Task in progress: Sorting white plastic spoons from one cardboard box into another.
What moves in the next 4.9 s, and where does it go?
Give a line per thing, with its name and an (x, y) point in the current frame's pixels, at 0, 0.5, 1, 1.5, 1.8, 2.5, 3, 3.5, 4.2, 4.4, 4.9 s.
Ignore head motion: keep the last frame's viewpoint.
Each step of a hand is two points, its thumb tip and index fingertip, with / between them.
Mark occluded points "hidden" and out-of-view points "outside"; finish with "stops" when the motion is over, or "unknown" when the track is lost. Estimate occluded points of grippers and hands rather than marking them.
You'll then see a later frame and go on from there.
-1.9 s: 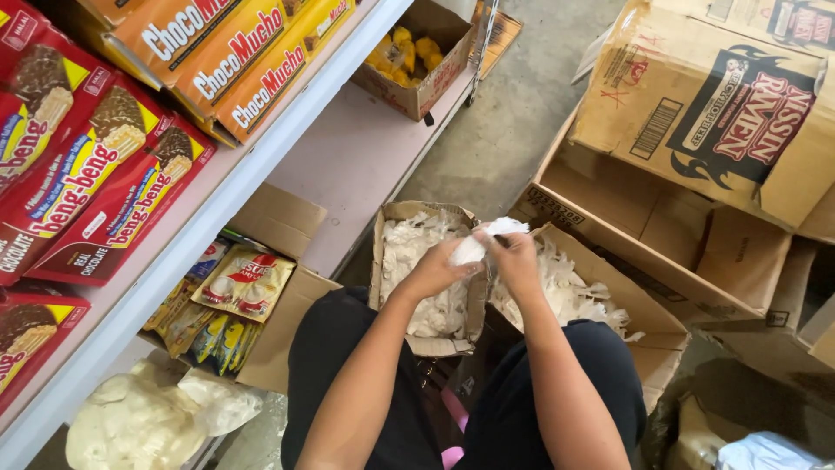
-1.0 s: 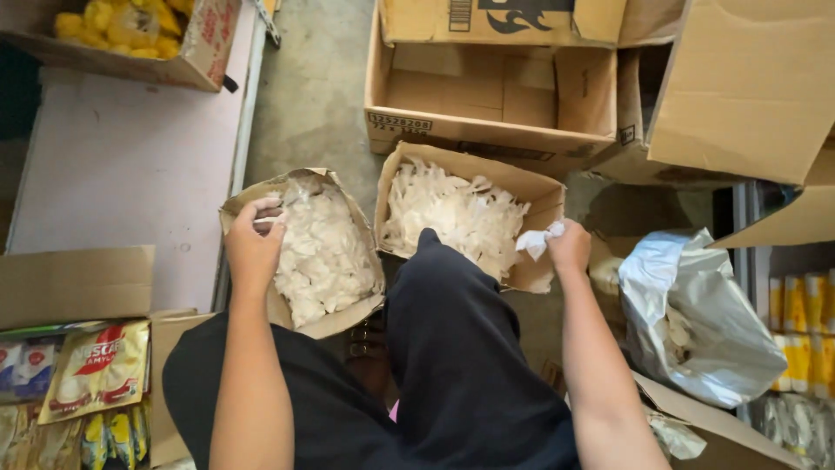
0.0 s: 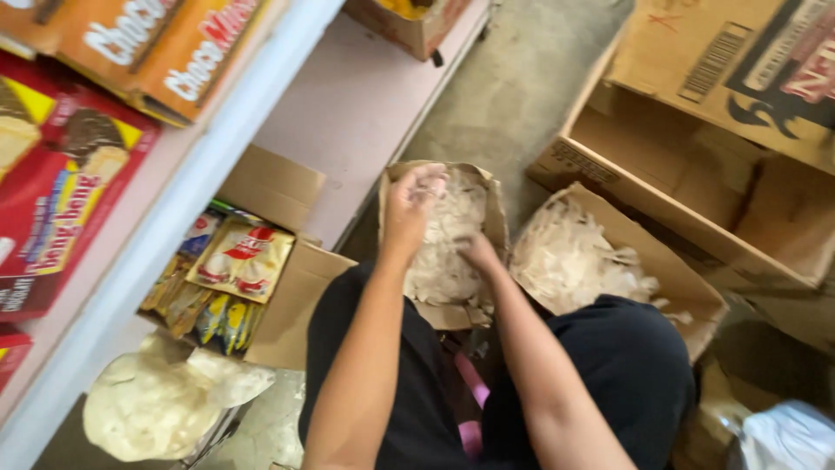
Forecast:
bunch of white plastic-wrapped spoons: hidden (467, 222) (467, 196) (472, 214) (444, 206) (436, 176) (477, 207) (477, 225) (468, 223) (468, 210) (544, 202)
left hand: (442, 183)/(442, 166) (462, 205)/(460, 183) (461, 198)/(461, 205) (457, 221)/(455, 219) (452, 209)/(447, 206) (439, 174)/(444, 166) (483, 225)/(485, 204) (471, 217)/(488, 202) (459, 217)/(473, 198) (466, 215)/(475, 198) (458, 193)/(454, 178)
right hand: (457, 250)/(454, 240) (482, 223)/(481, 217) (510, 194)/(472, 187) (470, 216)/(467, 206) (461, 289)/(458, 281) (489, 255)/(479, 245) (491, 213)/(491, 206) (475, 226)/(482, 215) (486, 234)/(493, 212) (475, 221)/(469, 190) (536, 209)/(544, 196)

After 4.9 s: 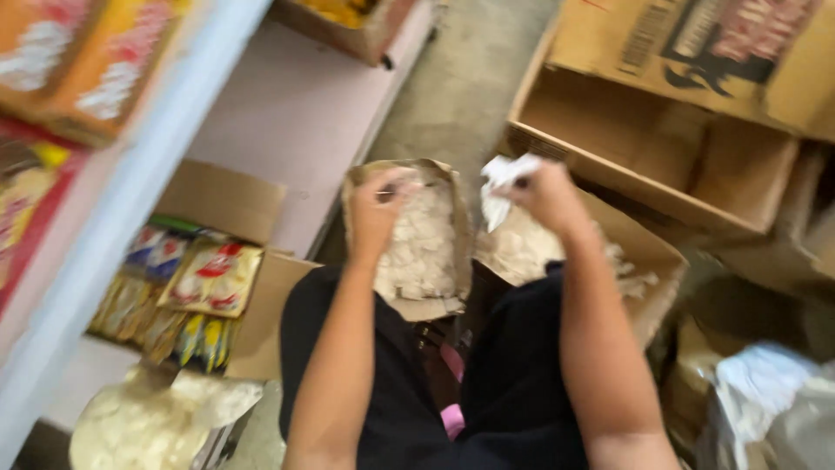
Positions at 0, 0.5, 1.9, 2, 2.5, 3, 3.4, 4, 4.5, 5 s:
bunch of white plastic-wrapped spoons: (502, 185) (624, 287) hidden hidden hidden hidden hidden hidden hidden hidden
bunch of white plastic-wrapped spoons: hidden hidden hidden hidden (442, 197) (435, 196) (436, 186) (471, 162) (469, 160) (463, 198)
left hand: (416, 187)/(410, 173) (403, 180)/(399, 171) (407, 225)/(407, 213) (410, 225)/(407, 213) (428, 211)/(418, 195) (405, 199)/(410, 198) (402, 202)/(415, 196) (373, 214)/(384, 218) (429, 218)/(420, 204) (410, 205)/(409, 201)
right hand: (496, 193)/(502, 179) (618, 288)/(629, 285) (459, 195)/(444, 164) (458, 199)/(441, 173) (439, 193)/(446, 191) (425, 196)/(424, 188) (423, 206)/(422, 195) (481, 156)/(472, 157) (475, 160)/(462, 151) (463, 198)/(464, 188)

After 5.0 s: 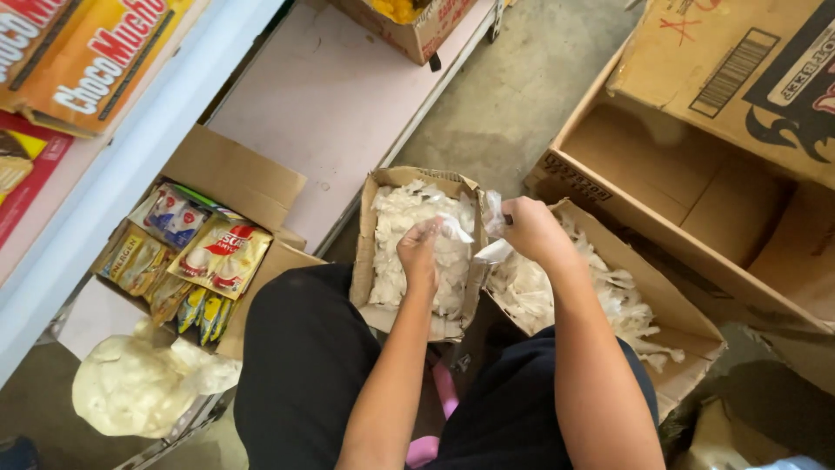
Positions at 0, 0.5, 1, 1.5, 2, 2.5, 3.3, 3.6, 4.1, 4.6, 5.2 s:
bunch of white plastic-wrapped spoons: (494, 232) (479, 220) (472, 229) (490, 238) (588, 297) hidden hidden hidden hidden hidden hidden
bunch of white plastic-wrapped spoons: hidden hidden hidden hidden hidden hidden (469, 245) (456, 242) (465, 237) (478, 230) (458, 224)
left hand: (438, 225)/(438, 220) (444, 214)/(435, 201) (440, 212)/(444, 215) (447, 221)/(460, 223) (435, 304)/(431, 289) (431, 298)/(429, 301) (463, 237)/(463, 240) (436, 225)/(444, 228) (450, 232)/(457, 236) (456, 282)/(449, 276) (438, 229)/(444, 218)
right hand: (494, 233)/(497, 222) (467, 219)/(484, 213) (473, 225)/(476, 215) (507, 242)/(509, 234) (596, 285)/(595, 270) (561, 251)/(554, 221) (478, 266)/(475, 232) (465, 253)/(460, 228) (474, 228)/(474, 223) (486, 225)/(484, 218) (477, 244)/(482, 220)

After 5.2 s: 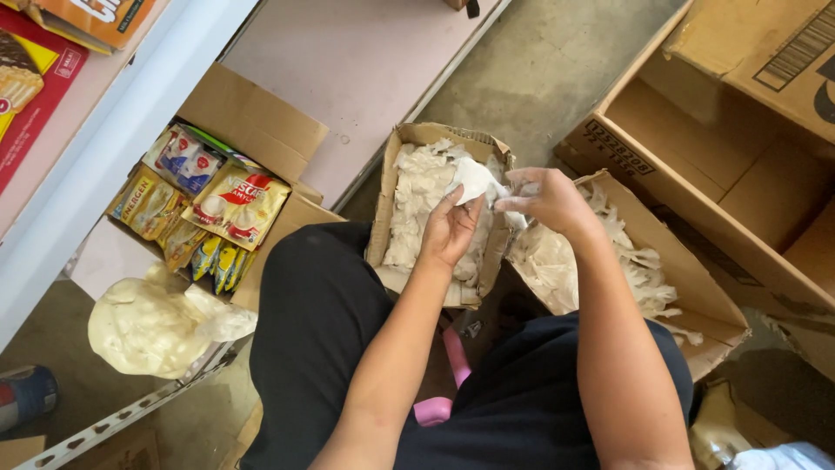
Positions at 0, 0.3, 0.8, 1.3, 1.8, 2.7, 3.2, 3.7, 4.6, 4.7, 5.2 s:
bunch of white plastic-wrapped spoons: (480, 184) (483, 197) (478, 200) (486, 213) (602, 264) hidden hidden hidden hidden hidden hidden
bunch of white plastic-wrapped spoons: hidden hidden hidden hidden hidden (480, 239) (495, 213) (503, 202) (533, 145) (515, 169) (516, 183)
left hand: (457, 189)/(464, 178) (470, 191)/(484, 191) (443, 190)/(455, 190) (449, 189)/(457, 195) (453, 263)/(454, 250) (472, 244)/(474, 225) (477, 205)/(486, 182) (500, 205)/(500, 191) (441, 208)/(436, 198) (444, 204)/(439, 194) (445, 207)/(429, 210)
right hand: (499, 207)/(507, 182) (498, 203)/(504, 199) (499, 196)/(511, 200) (527, 207)/(519, 202) (627, 263)/(629, 260) (549, 222)/(533, 201) (505, 222)/(498, 198) (495, 191)/(501, 170) (535, 159)/(529, 141) (522, 157)/(524, 145) (518, 171)/(525, 164)

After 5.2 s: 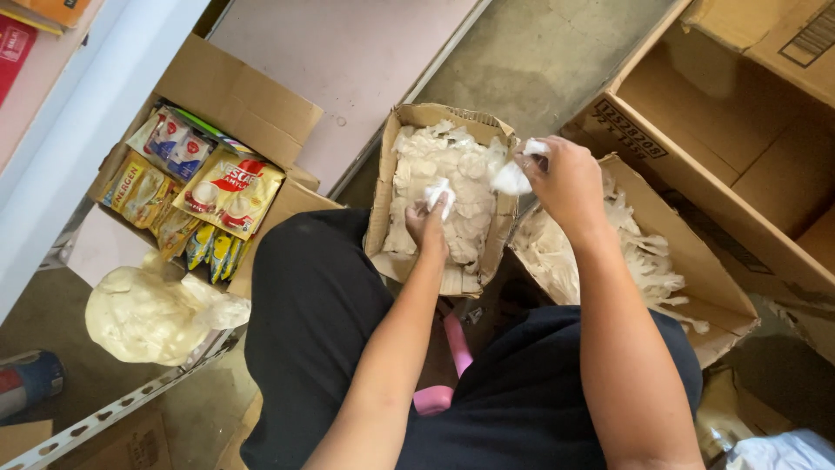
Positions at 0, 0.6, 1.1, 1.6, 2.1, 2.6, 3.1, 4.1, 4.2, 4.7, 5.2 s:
bunch of white plastic-wrapped spoons: (515, 172) (482, 184) (482, 183) (485, 181) (567, 183) hidden hidden hidden hidden hidden hidden
left hand: (444, 196)/(427, 199) (448, 174)/(471, 176) (470, 183)/(479, 185) (455, 170)/(468, 173) (457, 187)/(455, 185) (449, 258)/(418, 222) (447, 244)/(425, 226) (522, 192)/(519, 181) (508, 178)/(502, 160) (490, 176)/(488, 154) (493, 176)/(495, 168)
right hand: (517, 159)/(526, 152) (504, 189)/(500, 162) (497, 181)/(500, 176) (495, 179)/(505, 174) (577, 200)/(577, 188) (609, 204)/(613, 174) (568, 202)/(566, 173) (521, 197)/(516, 180) (508, 187)/(516, 180) (512, 171)/(514, 163) (521, 174)/(522, 166)

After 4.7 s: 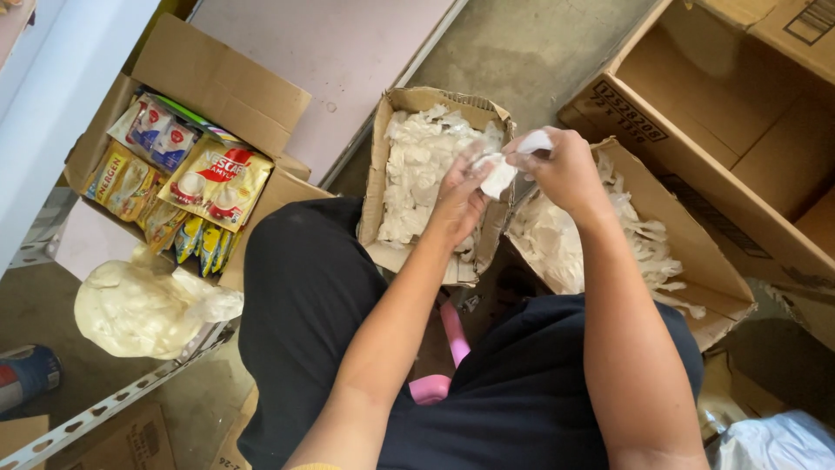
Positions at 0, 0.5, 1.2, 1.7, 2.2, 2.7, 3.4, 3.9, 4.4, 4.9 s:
bunch of white plastic-wrapped spoons: (506, 166) (503, 164) (510, 159) (502, 164) (494, 166) (498, 157) (494, 157) (541, 153) hidden hidden
left hand: (486, 166)/(484, 143) (490, 166)/(491, 158) (452, 178)/(444, 167) (452, 201)/(451, 188) (485, 181)/(481, 175) (472, 140)/(471, 136) (459, 148)/(477, 150) (459, 176)/(458, 169) (423, 233)/(414, 220) (421, 230)/(417, 231)
right hand: (508, 160)/(510, 152) (518, 163)/(519, 155) (506, 169)/(506, 158) (493, 176)/(499, 166) (513, 177)/(502, 159) (498, 163)/(510, 151) (506, 156)/(507, 145) (549, 157)/(551, 148) (703, 227)/(722, 193) (624, 175)/(618, 150)

